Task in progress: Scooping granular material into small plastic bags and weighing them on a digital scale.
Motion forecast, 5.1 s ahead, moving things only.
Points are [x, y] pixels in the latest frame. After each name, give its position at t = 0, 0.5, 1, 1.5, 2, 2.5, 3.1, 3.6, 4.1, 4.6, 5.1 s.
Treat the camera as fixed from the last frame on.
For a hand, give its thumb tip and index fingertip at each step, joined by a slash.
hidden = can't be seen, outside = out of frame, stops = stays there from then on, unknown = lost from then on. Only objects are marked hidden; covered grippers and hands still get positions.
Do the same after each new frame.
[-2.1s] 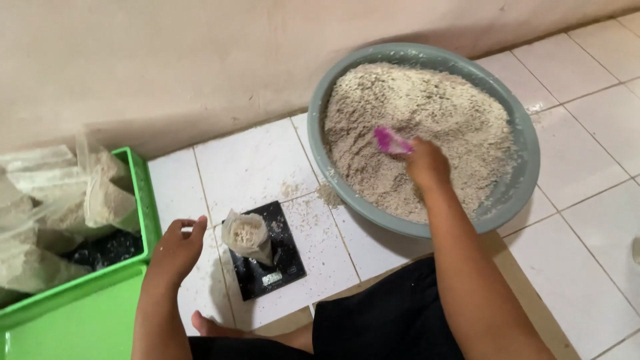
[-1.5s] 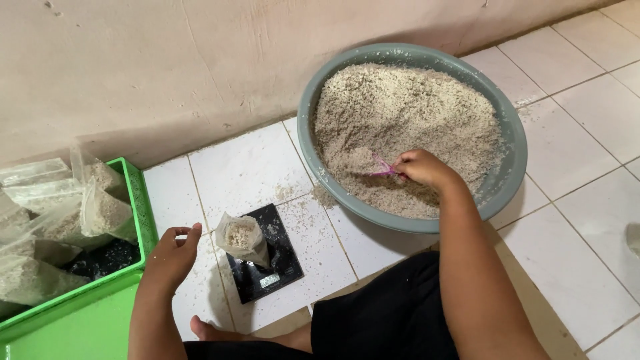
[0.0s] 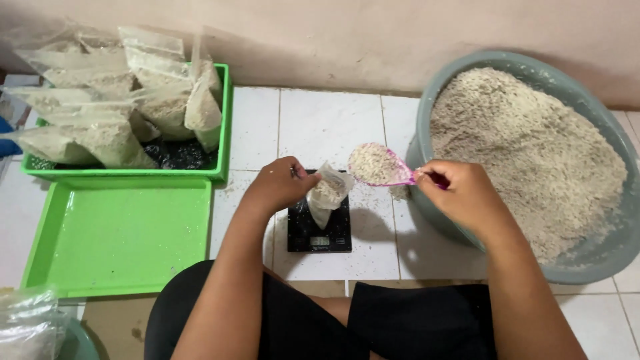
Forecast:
pink plastic scoop: [384, 168] [353, 175] [339, 178] [344, 169] [334, 185] [359, 173] [424, 154] [490, 176] [466, 195] [489, 187] [476, 160]
left hand: [316, 180]/[302, 186] [307, 179]/[306, 187] [308, 180]/[306, 188] [314, 180]/[306, 186] [312, 179]/[306, 186] [301, 161]/[292, 169] [289, 151]/[276, 162] [288, 157]/[272, 160] [288, 160]/[274, 167] [290, 161]/[275, 168] [299, 166]/[285, 171]
right hand: [423, 184]/[417, 186] [389, 171]/[399, 185] [369, 172]/[378, 184] [389, 162]/[387, 181] [368, 175]/[372, 194] [401, 179]/[403, 190] [468, 175]/[460, 168] [514, 194]/[516, 193] [483, 205]/[480, 207] [512, 202]/[507, 205] [510, 179]/[508, 193]

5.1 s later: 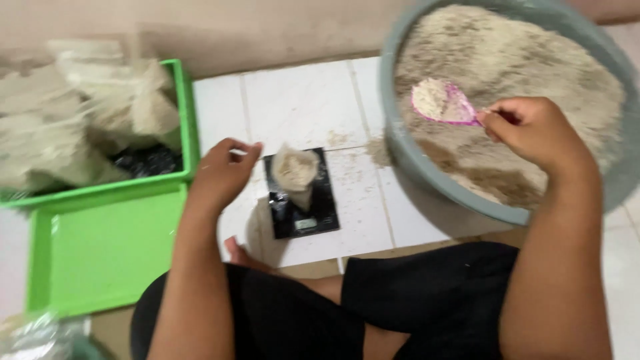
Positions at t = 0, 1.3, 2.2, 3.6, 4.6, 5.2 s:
pink plastic scoop: [447, 105] [296, 157] [313, 140] [303, 147] [303, 159] [332, 147]
left hand: [258, 149]/[247, 157] [276, 158]/[271, 166] [265, 136]/[256, 155] [285, 157]/[272, 165] [278, 149]/[272, 163] [276, 140]/[265, 161]
right hand: [485, 119]/[486, 135] [334, 143]/[331, 158] [348, 135]/[360, 138] [349, 149]/[346, 156] [342, 148]/[351, 171] [371, 155]/[373, 161]

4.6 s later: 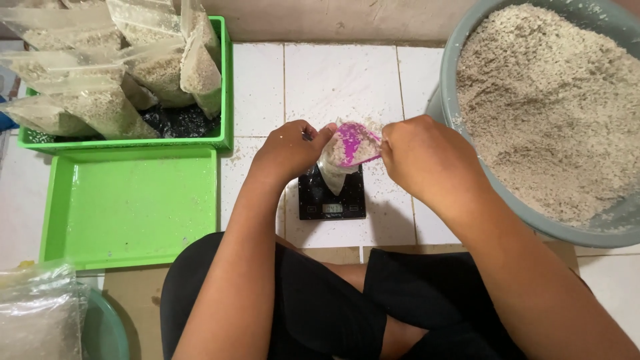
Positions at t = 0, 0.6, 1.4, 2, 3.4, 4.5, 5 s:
pink plastic scoop: [358, 145] [387, 136] [386, 130] [578, 124] [364, 138] [365, 144] [387, 134]
left hand: [326, 131]/[314, 145] [326, 121]/[309, 142] [327, 120]/[318, 125] [291, 126]/[282, 130] [326, 144]/[317, 158] [326, 135]/[314, 148] [321, 124]/[308, 139]
right hand: [401, 139]/[409, 164] [429, 150]/[429, 156] [430, 144]/[424, 145] [615, 157]/[603, 155] [411, 135]/[407, 144] [410, 156]/[415, 171] [433, 153]/[425, 146]

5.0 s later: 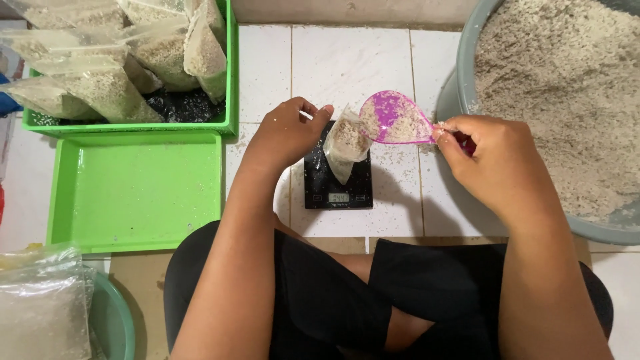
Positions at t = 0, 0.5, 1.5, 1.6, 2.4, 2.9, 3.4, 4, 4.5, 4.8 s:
left hand: [328, 110]/[315, 126] [331, 106]/[329, 108] [328, 133]/[350, 119] [326, 128]/[348, 107] [331, 117]/[346, 102] [329, 129]/[350, 109] [331, 128]/[352, 109] [326, 125]/[351, 119] [326, 122]/[351, 110] [329, 127]/[357, 109]
right hand: [446, 141]/[438, 133] [441, 137]/[433, 132] [435, 136]/[432, 130] [437, 134]/[433, 126] [437, 134]/[432, 123] [438, 135]/[434, 130] [435, 134]/[432, 128] stops

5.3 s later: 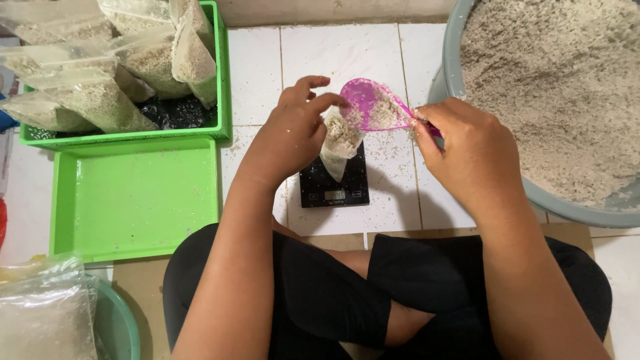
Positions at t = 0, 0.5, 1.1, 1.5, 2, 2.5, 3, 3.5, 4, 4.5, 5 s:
pink plastic scoop: [378, 107] [376, 107] [376, 105] [376, 102] [375, 102] [373, 107] [374, 102] [374, 100] [490, 46] [514, 109] [489, 118]
left hand: [314, 127]/[344, 110] [314, 128]/[346, 107] [312, 120]/[339, 104] [308, 124]/[334, 112] [306, 121]/[334, 102] [313, 139]/[348, 122] [311, 119]/[331, 108] [318, 110]/[325, 100] [294, 89]/[291, 87] [261, 83]/[227, 65] [258, 91]/[231, 70]
right hand: [425, 124]/[421, 119] [420, 121]/[419, 121] [424, 120]/[421, 117] [424, 120]/[422, 115] [422, 118]/[419, 116] [422, 117]/[417, 114] [424, 114]/[421, 112] [423, 112]/[422, 108] [546, 74]/[547, 57] [532, 131]/[537, 131] [518, 132]/[514, 138]

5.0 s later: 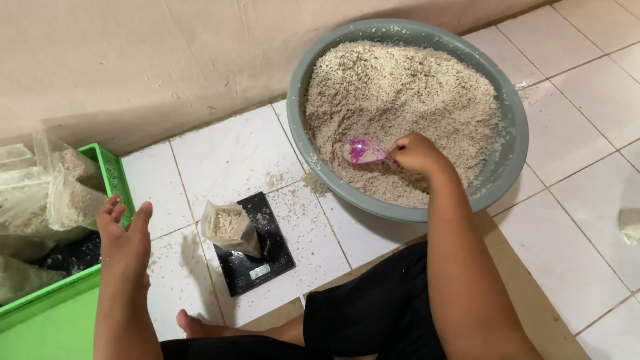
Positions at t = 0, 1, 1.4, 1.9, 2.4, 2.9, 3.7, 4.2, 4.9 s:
pink plastic scoop: [367, 152] [258, 178] [253, 182] [250, 184] [251, 183] [249, 183] [248, 184] [250, 180] [253, 179]
left hand: [145, 208]/[117, 197] [195, 217]/[204, 189] [210, 227]/[229, 201] [203, 224]/[222, 199] [204, 225]/[224, 203] [199, 228]/[222, 202] [203, 229]/[231, 200] [214, 208]/[204, 204] [223, 216]/[224, 208]
right hand: [391, 155]/[392, 160] [296, 183]/[293, 172] [292, 186]/[284, 178] [288, 188]/[284, 182] [288, 185]/[285, 181] [287, 186]/[283, 180] [286, 188]/[282, 181] [288, 181]/[285, 175] [290, 181]/[287, 176]

